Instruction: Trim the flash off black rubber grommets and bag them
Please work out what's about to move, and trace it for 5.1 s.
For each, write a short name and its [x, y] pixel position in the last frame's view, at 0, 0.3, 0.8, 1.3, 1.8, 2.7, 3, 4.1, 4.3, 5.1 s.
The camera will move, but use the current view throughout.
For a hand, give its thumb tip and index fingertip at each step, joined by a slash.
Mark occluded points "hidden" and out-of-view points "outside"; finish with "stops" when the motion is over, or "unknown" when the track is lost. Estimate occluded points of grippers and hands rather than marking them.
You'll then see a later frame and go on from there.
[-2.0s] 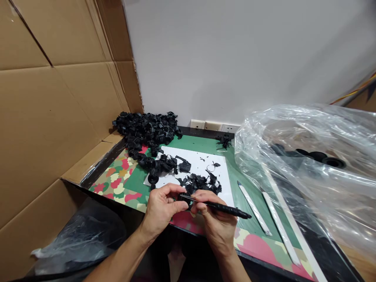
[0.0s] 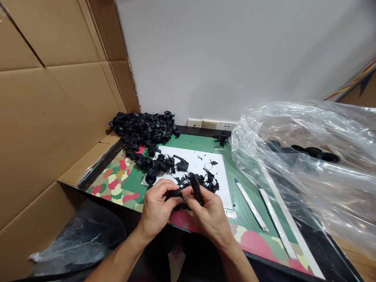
black-handled trimming tool: [196, 190] [190, 193] [184, 193] [209, 185] [211, 188] [208, 188] [203, 190] [353, 159] [303, 164] [210, 172]
black ribbed rubber grommet: [175, 194] [173, 196] [173, 196] [175, 194] [176, 190] [173, 185] [175, 188] [307, 140] hidden hidden
left hand: [182, 195]/[181, 191] [175, 194]/[182, 192] [173, 195]/[179, 195] [180, 199]/[177, 188] [180, 197]/[177, 183] [172, 185]/[174, 178] [177, 193]/[175, 177] [163, 164]/[169, 161] [183, 171]/[188, 173] [165, 156]/[168, 157]
right hand: [186, 194]/[184, 199] [187, 195]/[183, 203] [187, 200]/[181, 200] [201, 187]/[202, 195] [197, 189]/[195, 188] [193, 189]/[191, 189] [188, 189]/[187, 190] [314, 155]/[303, 149] unknown

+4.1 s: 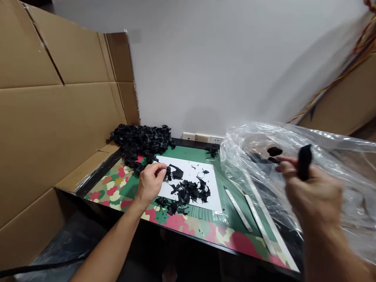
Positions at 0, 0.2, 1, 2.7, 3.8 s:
black-handled trimming tool: [304, 164] [274, 169] [205, 180] [201, 168] [204, 181]
cluster of untrimmed black grommets joined by flash: [150, 167] [150, 167] [159, 165] [177, 175] [150, 185]
left hand: [164, 169]/[169, 168] [180, 177]/[185, 179] [165, 164]/[167, 165] [198, 173]/[195, 177] [185, 180]/[178, 194]

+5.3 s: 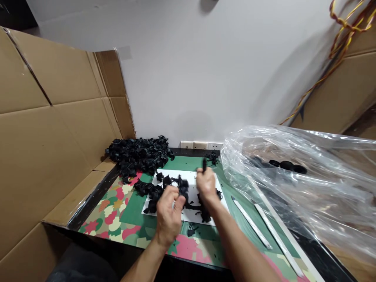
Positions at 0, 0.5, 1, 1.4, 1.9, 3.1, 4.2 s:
black-handled trimming tool: hidden [210, 180] [189, 191] [197, 186] [188, 190] [186, 188] [177, 184]
black ribbed rubber grommet: [181, 190] [173, 188] [178, 184] [185, 180] [176, 188] [167, 190] [161, 198]
cluster of untrimmed black grommets joined by flash: [159, 190] [163, 183] [164, 185] [169, 186] [164, 188] [161, 186] [157, 189]
left hand: [178, 192]/[178, 204] [170, 184]/[174, 190] [182, 185]/[181, 193] [175, 182]/[174, 180] [182, 186]/[185, 187] [172, 194]/[170, 181] [164, 196]/[164, 194]

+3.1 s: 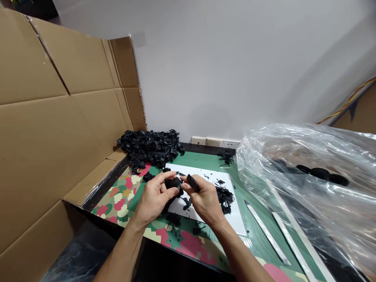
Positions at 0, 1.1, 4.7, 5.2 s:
black-handled trimming tool: [193, 184] [185, 179] hidden [198, 197]
black ribbed rubber grommet: [173, 184] [167, 191] [163, 206] [182, 193]
cluster of untrimmed black grommets joined by flash: [167, 179] [164, 182] [161, 194] [185, 174]
left hand: [179, 189]/[178, 175] [170, 190]/[171, 188] [151, 238]/[155, 221] [186, 196]/[183, 187]
right hand: [184, 183]/[181, 183] [179, 178]/[181, 186] unknown

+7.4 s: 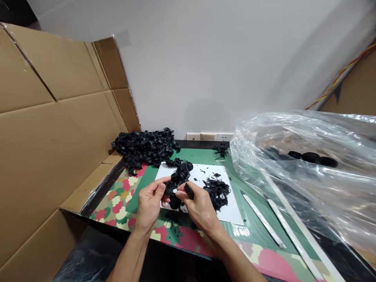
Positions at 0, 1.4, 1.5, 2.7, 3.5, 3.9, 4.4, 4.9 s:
black-handled trimming tool: [189, 191] hidden hidden [198, 185] [190, 197] [191, 200] [185, 201] [204, 179]
black ribbed rubber grommet: [169, 189] [172, 194] [171, 194] [162, 194] [170, 195] [164, 196] [166, 200] [177, 220]
left hand: [167, 182]/[170, 178] [169, 199]/[180, 186] [168, 199]/[181, 187] [167, 194]/[167, 184] [172, 200]/[169, 185] [165, 194]/[166, 200] [168, 193]/[168, 192] [176, 209]/[173, 209]
right hand: [177, 191]/[178, 195] [185, 200]/[178, 205] [185, 199]/[177, 204] [187, 182]/[185, 183] [179, 195]/[181, 203] [178, 197]/[173, 191] [176, 196]/[171, 198] [197, 178]/[194, 179]

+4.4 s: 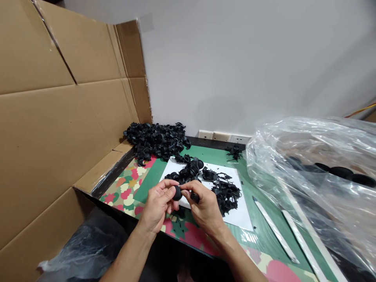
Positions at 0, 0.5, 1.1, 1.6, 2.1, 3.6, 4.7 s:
black-handled trimming tool: [194, 197] [216, 177] [208, 197] [191, 208] [220, 193] [233, 198] [207, 201]
black ribbed rubber grommet: [176, 193] [187, 214] [179, 193] [182, 199] [183, 195] stops
left hand: [178, 186]/[177, 185] [187, 203]/[183, 202] [184, 194]/[179, 186] [189, 202]/[185, 197] [189, 199]/[185, 188] [190, 199]/[186, 190] [187, 199]/[188, 189]
right hand: [186, 190]/[180, 192] [208, 175]/[205, 176] [197, 191]/[191, 190] [199, 195]/[193, 197] [214, 188]/[213, 192] [217, 190]/[214, 199] [192, 194]/[192, 205]

